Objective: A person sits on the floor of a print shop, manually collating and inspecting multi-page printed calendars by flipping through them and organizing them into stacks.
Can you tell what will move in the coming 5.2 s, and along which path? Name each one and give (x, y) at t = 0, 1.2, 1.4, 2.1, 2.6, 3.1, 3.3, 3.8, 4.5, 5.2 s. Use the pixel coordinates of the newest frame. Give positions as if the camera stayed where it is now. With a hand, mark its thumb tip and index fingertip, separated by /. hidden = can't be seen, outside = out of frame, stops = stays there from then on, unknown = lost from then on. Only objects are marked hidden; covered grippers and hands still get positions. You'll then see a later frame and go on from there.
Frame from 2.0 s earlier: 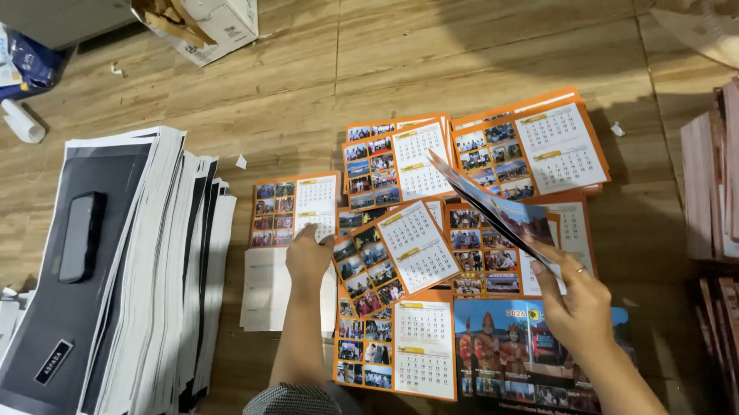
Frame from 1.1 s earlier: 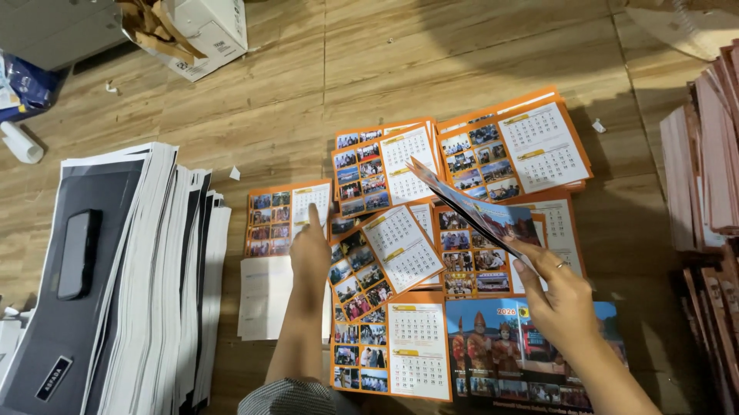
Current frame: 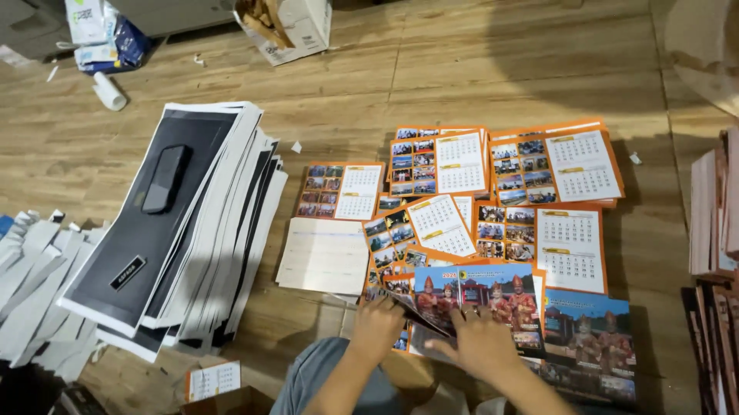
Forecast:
collated calendar set with blue cover: (468, 305) (467, 251) (439, 331) (411, 364) (436, 365) (457, 344) (461, 345) (447, 330) outside outside
orange calendar page with photos: (418, 235) (418, 235) (418, 235) (418, 235) (418, 235) (418, 235) (418, 235) (418, 235) (418, 235) (425, 259)
left hand: (396, 316)/(395, 321) (415, 347)/(418, 340) (397, 336)/(390, 325) (376, 328)/(372, 326) (380, 356)/(381, 333) (399, 340)/(387, 307) (408, 341)/(407, 323) (412, 328)/(404, 323) (404, 305)/(396, 289) (383, 293)/(351, 265)
right hand: (426, 344)/(452, 307) (489, 333)/(478, 309) (454, 362)/(449, 344) outside/(397, 379) (487, 368)/(517, 329) (508, 364)/(541, 335) (518, 371)/(523, 353) (510, 356)/(535, 335) outside (469, 309)/(464, 275)

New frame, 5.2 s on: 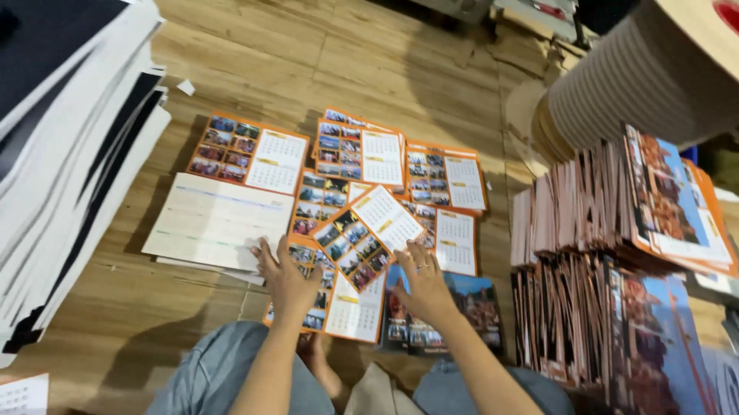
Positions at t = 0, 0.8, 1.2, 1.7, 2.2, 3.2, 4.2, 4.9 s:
collated calendar set with blue cover: (450, 314) (450, 314) (450, 314) (434, 309) (433, 305) (419, 223) (506, 147) (442, 181)
orange calendar page with photos: (367, 236) (335, 209) (341, 203) stops
left hand: (320, 269)/(283, 237) (323, 263)/(296, 234) (334, 271)/(315, 234) (335, 271)/(312, 237) (334, 271)/(313, 239) (345, 272)/(331, 241) (345, 270)/(331, 238) (344, 269)/(331, 235)
right hand: (396, 286)/(397, 254) (332, 263)/(338, 234) (424, 330)/(429, 281) (440, 355)/(436, 314) (455, 329)/(453, 327) (418, 261)/(425, 252) (522, 173)/(524, 162) (443, 196)/(441, 193)

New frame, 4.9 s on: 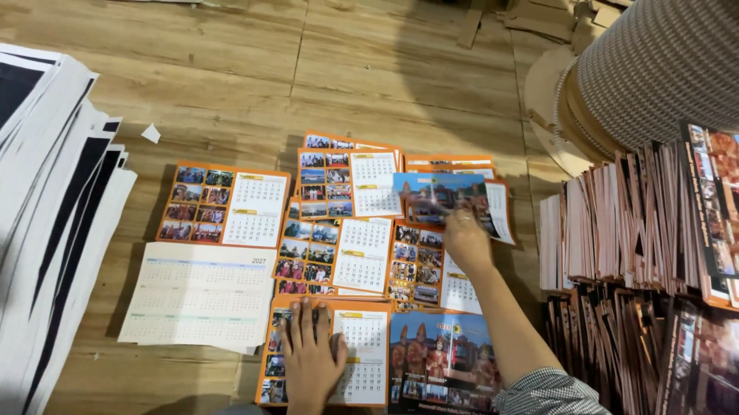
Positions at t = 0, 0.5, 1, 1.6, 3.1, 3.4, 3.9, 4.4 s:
collated calendar set with blue cover: (453, 204) (361, 316) (350, 333) (346, 331) (343, 244) (358, 222) (334, 155) (339, 186)
left hand: (341, 336)/(321, 300) (340, 345)/(326, 314) (310, 375)/(315, 337) (320, 371)/(313, 369) (265, 269)/(251, 248) (239, 278)/(218, 251) (259, 262)/(235, 241) (256, 260)/(233, 244)
right hand: (454, 226)/(452, 223) (374, 357)/(371, 326) (359, 411)/(343, 370) (351, 382)/(346, 356) (349, 273)/(347, 274) (396, 261)/(403, 260) (359, 195)/(342, 172) (344, 219)/(350, 217)

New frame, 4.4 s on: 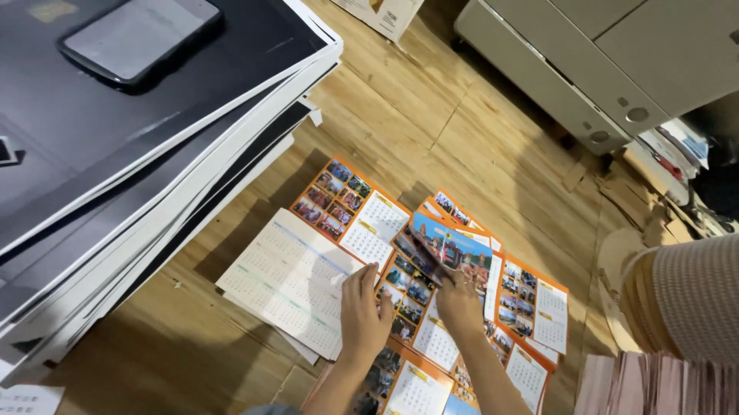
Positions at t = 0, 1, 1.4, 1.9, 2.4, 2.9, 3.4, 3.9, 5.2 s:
collated calendar set with blue cover: (453, 256) (385, 224) (387, 219) (386, 222) (383, 214) (343, 241) (317, 301) (353, 275) outside
left hand: (385, 289)/(376, 264) (363, 280)/(351, 258) (361, 280)/(350, 259) (362, 279)/(349, 260) (360, 277)/(350, 262) (256, 274)/(250, 256) (173, 295)/(167, 273) (191, 289)/(177, 274) outside
right hand: (444, 286)/(446, 287) (374, 264)/(376, 248) (372, 267)/(377, 249) (384, 256)/(387, 259) (382, 259)/(390, 259) (365, 295)/(361, 282) (321, 347)/(328, 354) (371, 346)/(372, 340) outside

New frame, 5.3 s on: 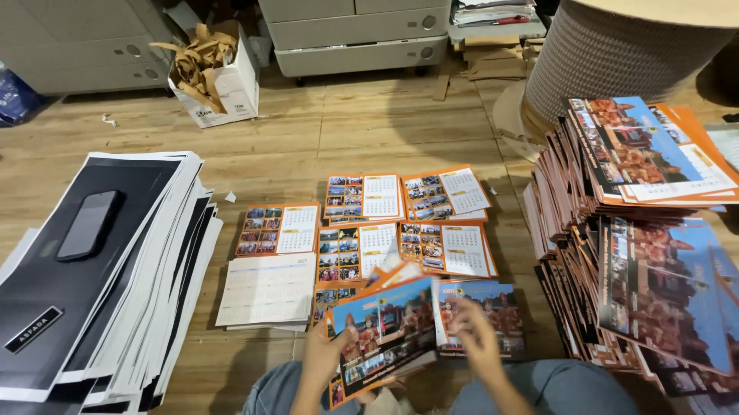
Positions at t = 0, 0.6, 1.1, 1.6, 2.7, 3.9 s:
collated calendar set with blue cover: (383, 337) (408, 332) (409, 318) (403, 324) (405, 311) (412, 317)
left hand: (354, 328)/(351, 326) (361, 336)/(352, 307) (379, 340)/(366, 316) (341, 322)/(345, 308) (329, 286)/(331, 281) (343, 317)/(364, 306)
right hand: (448, 328)/(450, 327) (455, 325)/(464, 301) (443, 330)/(459, 303) (445, 332)/(447, 317) (444, 326)/(452, 299) (451, 316)/(456, 306)

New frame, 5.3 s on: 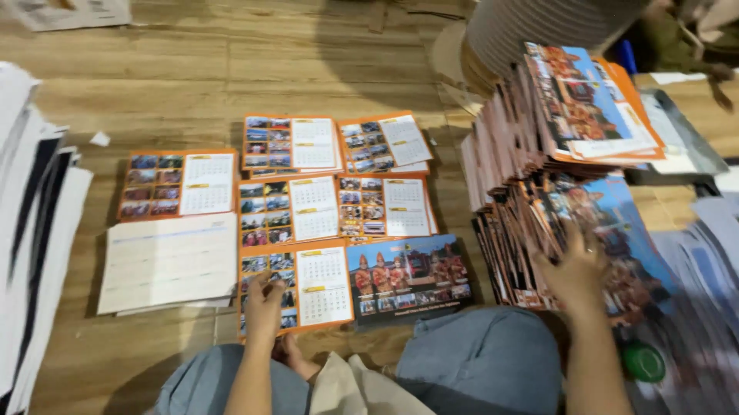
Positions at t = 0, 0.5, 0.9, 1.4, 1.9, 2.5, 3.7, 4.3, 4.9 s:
collated calendar set with blue cover: (606, 244) (620, 245) (592, 241) (592, 241) (592, 241) (592, 241) (592, 241) hidden hidden
collated calendar set with blue cover: (410, 279) (410, 279) (411, 280) (424, 230) (404, 195) (389, 204) (421, 190) (357, 238) (309, 281)
left hand: (279, 280)/(272, 270) (276, 280)/(272, 272) (278, 282)/(271, 274) (280, 281)/(277, 274) (360, 241)/(358, 220) (368, 228)/(370, 227) (355, 160)/(360, 154) (331, 257)/(313, 247) (282, 327)/(285, 316)
right hand: (537, 252)/(568, 220) (549, 216)/(592, 205) (405, 324)/(393, 277) (443, 249)/(444, 242) (412, 211)/(400, 193) (392, 215)/(390, 213) (451, 196)/(452, 202) (375, 256)/(366, 243) (309, 312)/(317, 289)

